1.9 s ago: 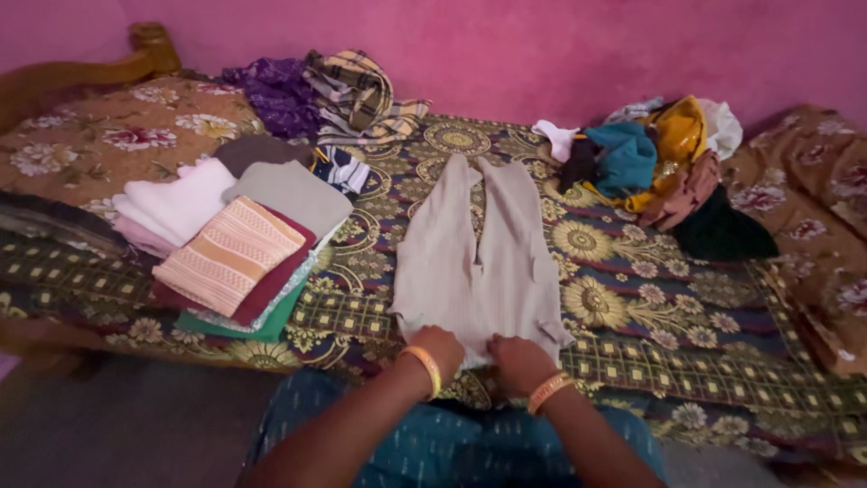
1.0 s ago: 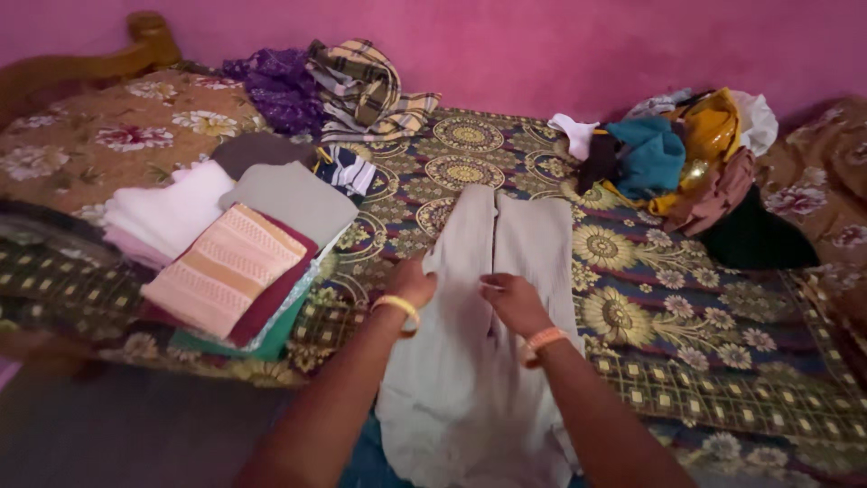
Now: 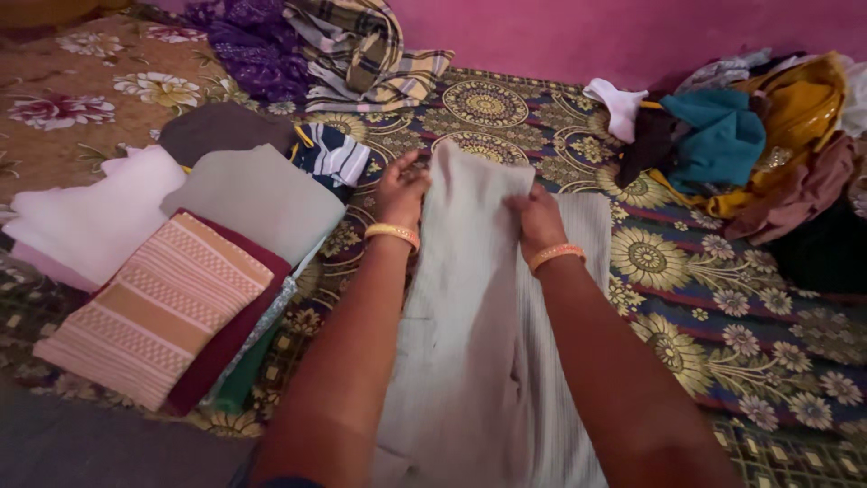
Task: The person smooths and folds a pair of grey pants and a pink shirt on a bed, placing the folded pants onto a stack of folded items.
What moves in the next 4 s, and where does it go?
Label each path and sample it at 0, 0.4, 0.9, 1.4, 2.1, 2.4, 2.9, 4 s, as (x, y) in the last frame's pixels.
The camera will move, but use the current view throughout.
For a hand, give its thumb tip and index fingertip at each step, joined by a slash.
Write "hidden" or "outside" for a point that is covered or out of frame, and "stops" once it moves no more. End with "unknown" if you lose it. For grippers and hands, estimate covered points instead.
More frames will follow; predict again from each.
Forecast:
grey pants: (499, 369) (501, 371) (509, 354) stops
left hand: (434, 177)/(420, 151) (463, 279)/(475, 258) (508, 276)/(497, 232) (512, 237)/(504, 197) (515, 292)/(488, 246) (528, 358)/(495, 290) (507, 350)/(496, 289) (504, 322)/(495, 271)
right hand: (509, 204)/(507, 188) (477, 279)/(487, 247) (514, 258)/(531, 231) (512, 223)/(527, 199) (509, 288)/(529, 255) (507, 328)/(524, 293) (514, 306)/(549, 277) (522, 230)/(536, 207)

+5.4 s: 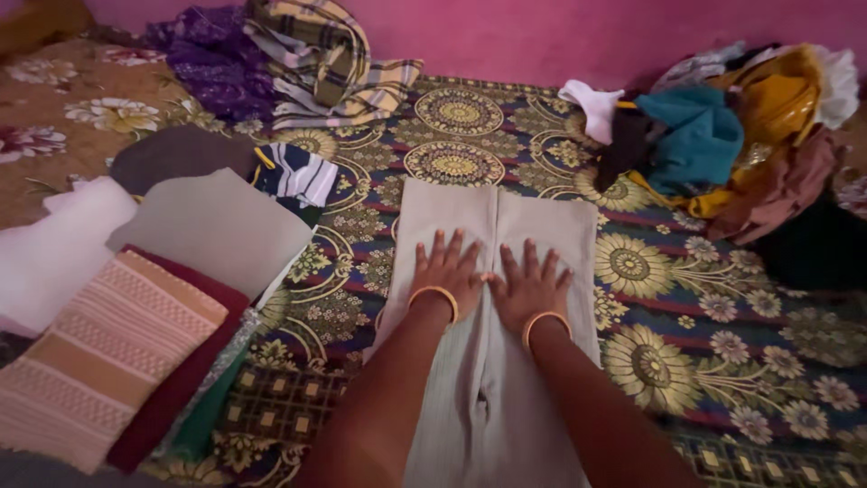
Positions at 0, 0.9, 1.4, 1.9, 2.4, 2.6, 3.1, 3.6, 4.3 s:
grey pants: (484, 386) (484, 386) (484, 386) (484, 386) (484, 386) (484, 386) (484, 386) (483, 392) (485, 411)
left hand: (483, 275)/(473, 242) (492, 212)/(486, 185) (497, 234)/(472, 202) (494, 319)/(466, 275) (472, 366)/(461, 323) (467, 385)/(462, 344) (472, 449)/(461, 392) outside outside
right hand: (489, 277)/(507, 245) (495, 210)/(513, 182) (498, 231)/(522, 199) (495, 311)/(517, 277) (494, 360)/(512, 323) (499, 368)/(511, 334) (492, 413)/(504, 372) outside outside/(519, 485)

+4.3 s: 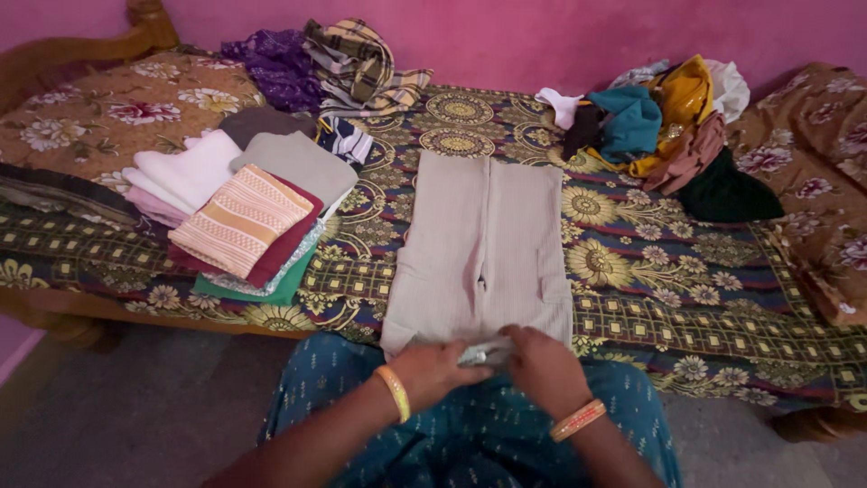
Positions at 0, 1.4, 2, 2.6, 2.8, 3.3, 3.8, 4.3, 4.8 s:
grey pants: (481, 274) (488, 47) (525, 27) (552, 47) (557, 47) (545, 121) (484, 237) (533, 232) (506, 228)
left hand: (460, 376)/(490, 369) outside (480, 199)/(457, 162) (492, 198)/(474, 176) (451, 203)/(445, 193) (343, 212)/(331, 196) (298, 245)/(295, 231) (366, 256)/(373, 240) (318, 208)/(327, 198)
right hand: (510, 358)/(505, 334) outside outside (666, 15)/outside (681, 27)/outside (733, 54)/(707, 30) (659, 161)/(655, 152) (624, 40)/(612, 2) (644, 65)/(634, 55)

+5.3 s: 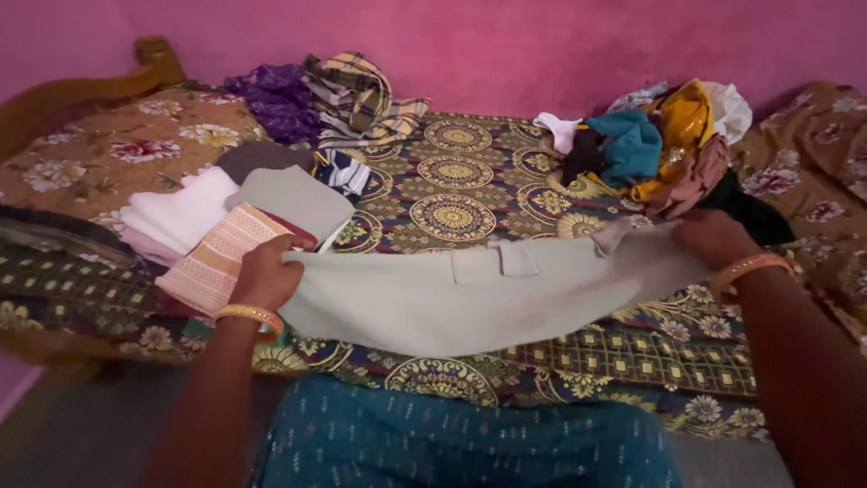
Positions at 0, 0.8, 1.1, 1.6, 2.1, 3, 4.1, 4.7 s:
grey pants: (494, 291) (507, 307) stops
left hand: (294, 265)/(305, 245) (357, 322)/(331, 294) (336, 337)/(329, 320) (334, 330)/(326, 325) (348, 275)/(349, 272) (402, 312)/(385, 282) (406, 291)/(400, 264) (396, 291)/(394, 282)
right hand: (682, 236)/(680, 226) (490, 316)/(492, 308) (409, 339)/(414, 315) (408, 345)/(410, 318) (408, 362)/(411, 324) (406, 318)/(413, 303) (620, 272)/(617, 262) (579, 271)/(581, 273)

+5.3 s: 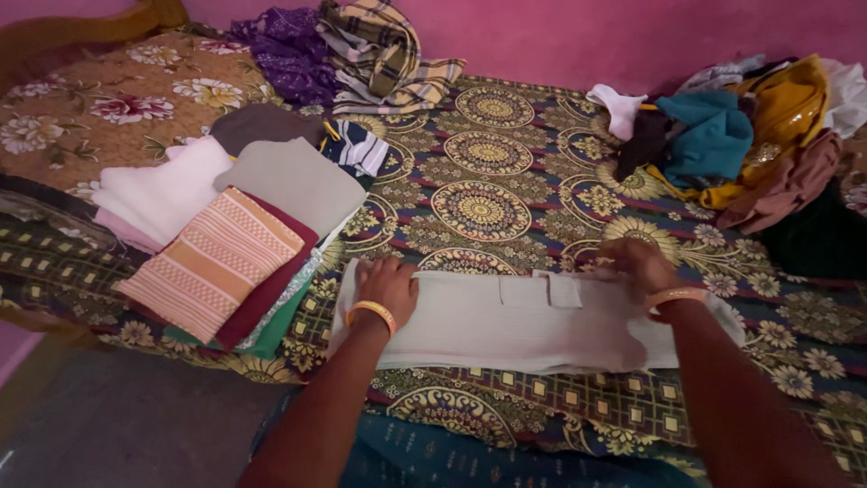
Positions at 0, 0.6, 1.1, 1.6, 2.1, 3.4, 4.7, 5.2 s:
left hand: (414, 281)/(412, 272) (415, 281)/(412, 271) (415, 280)/(412, 271) (414, 279)/(411, 270) (415, 280)/(412, 271) (416, 280)/(412, 271) (631, 290)/(629, 276) (577, 293)/(574, 257)
right hand: (623, 250)/(605, 253) (642, 286)/(652, 288) (636, 276)/(650, 281) (634, 283)/(623, 281) (647, 281)/(643, 270) (641, 289)/(641, 274) (664, 301)/(657, 282) (682, 293)/(684, 277)

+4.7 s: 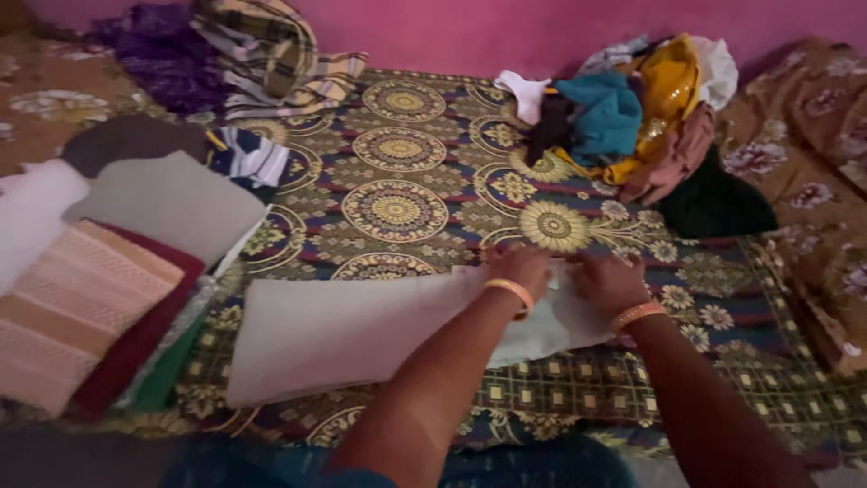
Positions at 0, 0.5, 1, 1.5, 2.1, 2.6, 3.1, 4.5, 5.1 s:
left hand: (547, 275)/(544, 261) (497, 285)/(490, 249) (399, 292)/(394, 282) (352, 287)/(343, 280) (290, 290)/(274, 271) (332, 300)/(324, 273) (360, 328)/(331, 285) (356, 324)/(328, 282) (383, 326)/(375, 280)
right hand: (578, 281)/(572, 263) (593, 271)/(594, 255) (601, 255)/(605, 248) (584, 266)/(585, 258) (591, 278)/(605, 270) (548, 306)/(544, 298) (474, 389)/(465, 357) (509, 400)/(517, 390) (380, 312)/(393, 282)

